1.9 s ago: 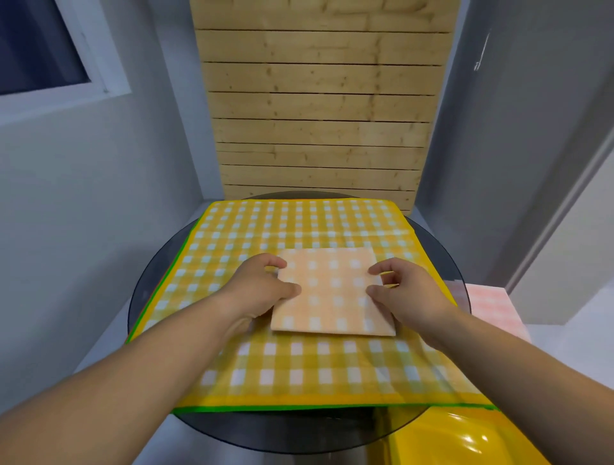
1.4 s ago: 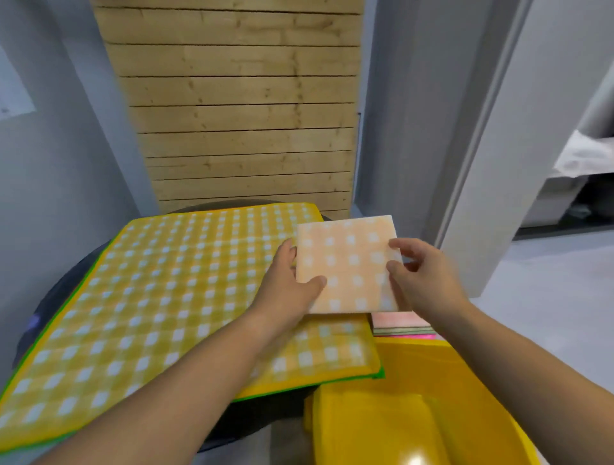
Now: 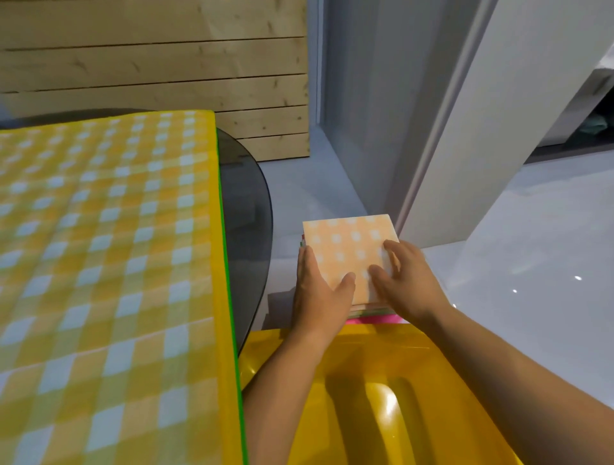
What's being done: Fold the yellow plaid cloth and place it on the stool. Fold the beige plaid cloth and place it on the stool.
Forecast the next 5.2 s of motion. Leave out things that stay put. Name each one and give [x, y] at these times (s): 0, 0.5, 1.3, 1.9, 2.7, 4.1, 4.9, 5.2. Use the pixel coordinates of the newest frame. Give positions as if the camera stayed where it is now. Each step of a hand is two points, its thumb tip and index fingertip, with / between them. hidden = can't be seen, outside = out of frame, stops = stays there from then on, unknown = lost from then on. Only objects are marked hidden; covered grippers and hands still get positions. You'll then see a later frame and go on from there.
folded beige plaid cloth: [352, 259] [355, 260] [216, 394] stops
yellow plaid cloth: [72, 244] [72, 244] [72, 244] [84, 244] [86, 246] [91, 206] [162, 231] [164, 234]
left hand: [350, 268]/[309, 241] [359, 273]/[315, 242] outside outside outside unknown
right hand: [371, 261]/[383, 241] [391, 246]/[399, 231] outside/[29, 304] outside unknown

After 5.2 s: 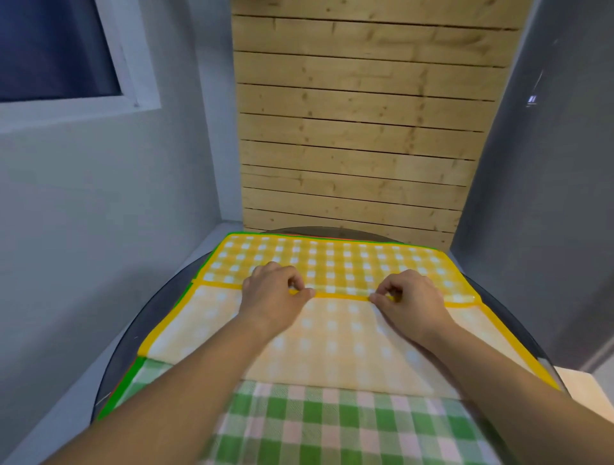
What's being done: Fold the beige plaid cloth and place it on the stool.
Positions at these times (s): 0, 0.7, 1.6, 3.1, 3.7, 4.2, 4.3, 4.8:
yellow plaid cloth: [338, 318] [343, 327] [351, 387] [338, 362] [351, 366] [355, 416] [357, 418] [353, 407]
left hand: [312, 285]/[300, 290] [332, 329]/[327, 330] [332, 399]/[330, 356] [328, 380]/[327, 327] [327, 378]/[323, 330] outside outside outside/[345, 402]
right hand: [370, 294]/[380, 300] [364, 399]/[372, 388] outside/[373, 424] [349, 270]/[362, 262] [367, 240]/[376, 250] [386, 351]/[394, 359] [382, 408]/[391, 413] outside

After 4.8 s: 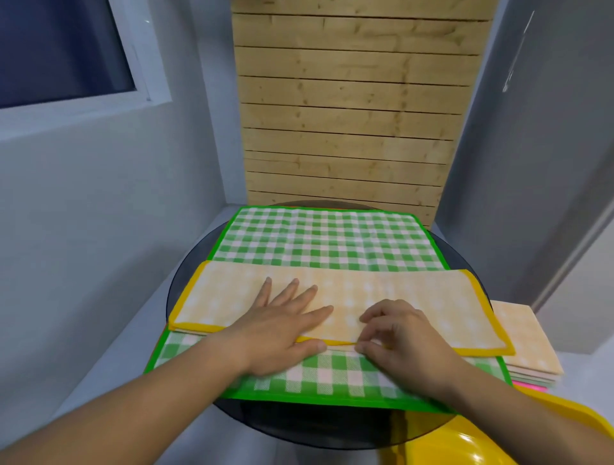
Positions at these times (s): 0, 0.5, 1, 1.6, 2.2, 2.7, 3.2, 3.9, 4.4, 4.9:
yellow plaid cloth: [338, 303] [335, 308] [342, 307] [329, 307] [336, 309] [336, 316] [330, 290] [347, 294] [346, 302] [346, 305]
left hand: [324, 343]/[334, 304] [324, 346]/[330, 309] [339, 295]/[338, 268] [291, 278]/[284, 251] [329, 295]/[328, 266] [306, 280]/[306, 282] [295, 276]/[288, 277] [345, 412]/[348, 372] [342, 458]/[358, 392] outside/[366, 388]
right hand: [354, 344]/[357, 345] [358, 309]/[349, 293] [349, 304]/[345, 275] [348, 304]/[344, 275] [409, 293]/[423, 269] [375, 306]/[373, 281] [365, 314]/[361, 315] [362, 390]/[365, 362] outside/[382, 425] outside/[384, 435]

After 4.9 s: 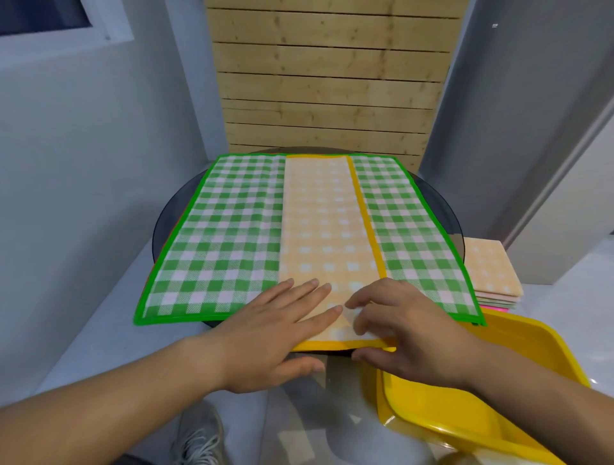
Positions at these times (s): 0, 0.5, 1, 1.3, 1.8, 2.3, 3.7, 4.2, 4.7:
yellow plaid cloth: [324, 230] [324, 231] [320, 209] [326, 204] [329, 216] stops
left hand: [326, 361]/[343, 301] [324, 377]/[343, 292] [300, 272]/[306, 238] [291, 217]/[301, 214] [300, 227]/[304, 229] [315, 247]/[302, 228] [304, 264]/[304, 229] [316, 274]/[316, 235] [316, 262]/[313, 232]
right hand: [355, 359]/[358, 337] [352, 340]/[360, 334] [362, 227]/[362, 237] [371, 174]/[368, 186] [367, 235]/[364, 207] [371, 238]/[364, 229] [375, 256]/[370, 237] [347, 273]/[348, 261] [349, 264]/[345, 253]

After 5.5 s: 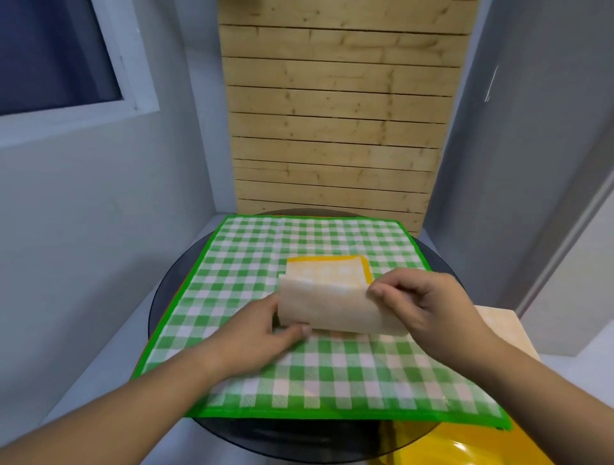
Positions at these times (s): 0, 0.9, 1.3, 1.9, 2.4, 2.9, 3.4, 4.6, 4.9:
yellow plaid cloth: [332, 297] [330, 294] [330, 296] [331, 295] [332, 294] [338, 297] [436, 296] [497, 328] [492, 332]
left hand: [311, 329]/[311, 301] [323, 311]/[306, 292] [324, 316]/[296, 285] [300, 314]/[290, 276] [304, 287]/[283, 271] [309, 287]/[290, 267] [413, 304]/[389, 261] [498, 331]/[466, 310] [493, 337]/[463, 312]
right hand: [372, 289]/[370, 303] [353, 307]/[361, 289] [340, 316]/[361, 293] [379, 315]/[373, 300] [367, 285]/[376, 278] [369, 290]/[372, 270] [480, 295]/[481, 271] [520, 324]/[522, 316] [509, 334]/[515, 324]

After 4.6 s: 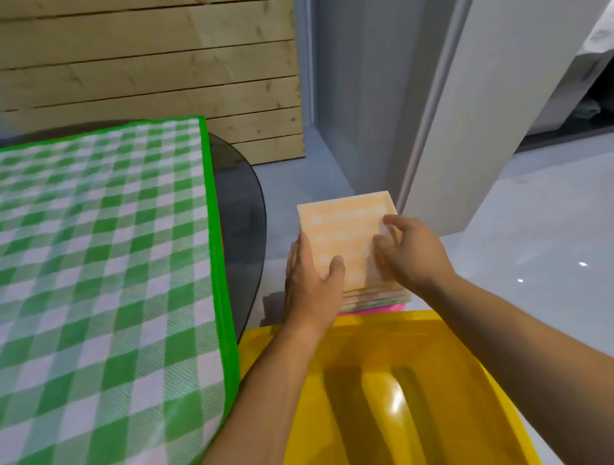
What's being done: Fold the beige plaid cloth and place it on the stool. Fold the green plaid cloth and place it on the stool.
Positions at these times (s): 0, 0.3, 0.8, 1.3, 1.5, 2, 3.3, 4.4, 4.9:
green plaid cloth: [72, 254] [72, 254] [72, 254] [72, 254] [72, 254] [120, 248] [116, 236] [171, 223] [176, 232]
left hand: [342, 252]/[312, 228] [346, 257]/[312, 231] [350, 263]/[309, 233] [412, 307]/[352, 236] [152, 316]/[164, 234] outside unknown
right hand: [378, 229]/[385, 215] [369, 244]/[381, 226] [385, 239]/[393, 223] [420, 213]/[400, 234] [259, 229]/[251, 253] outside unknown

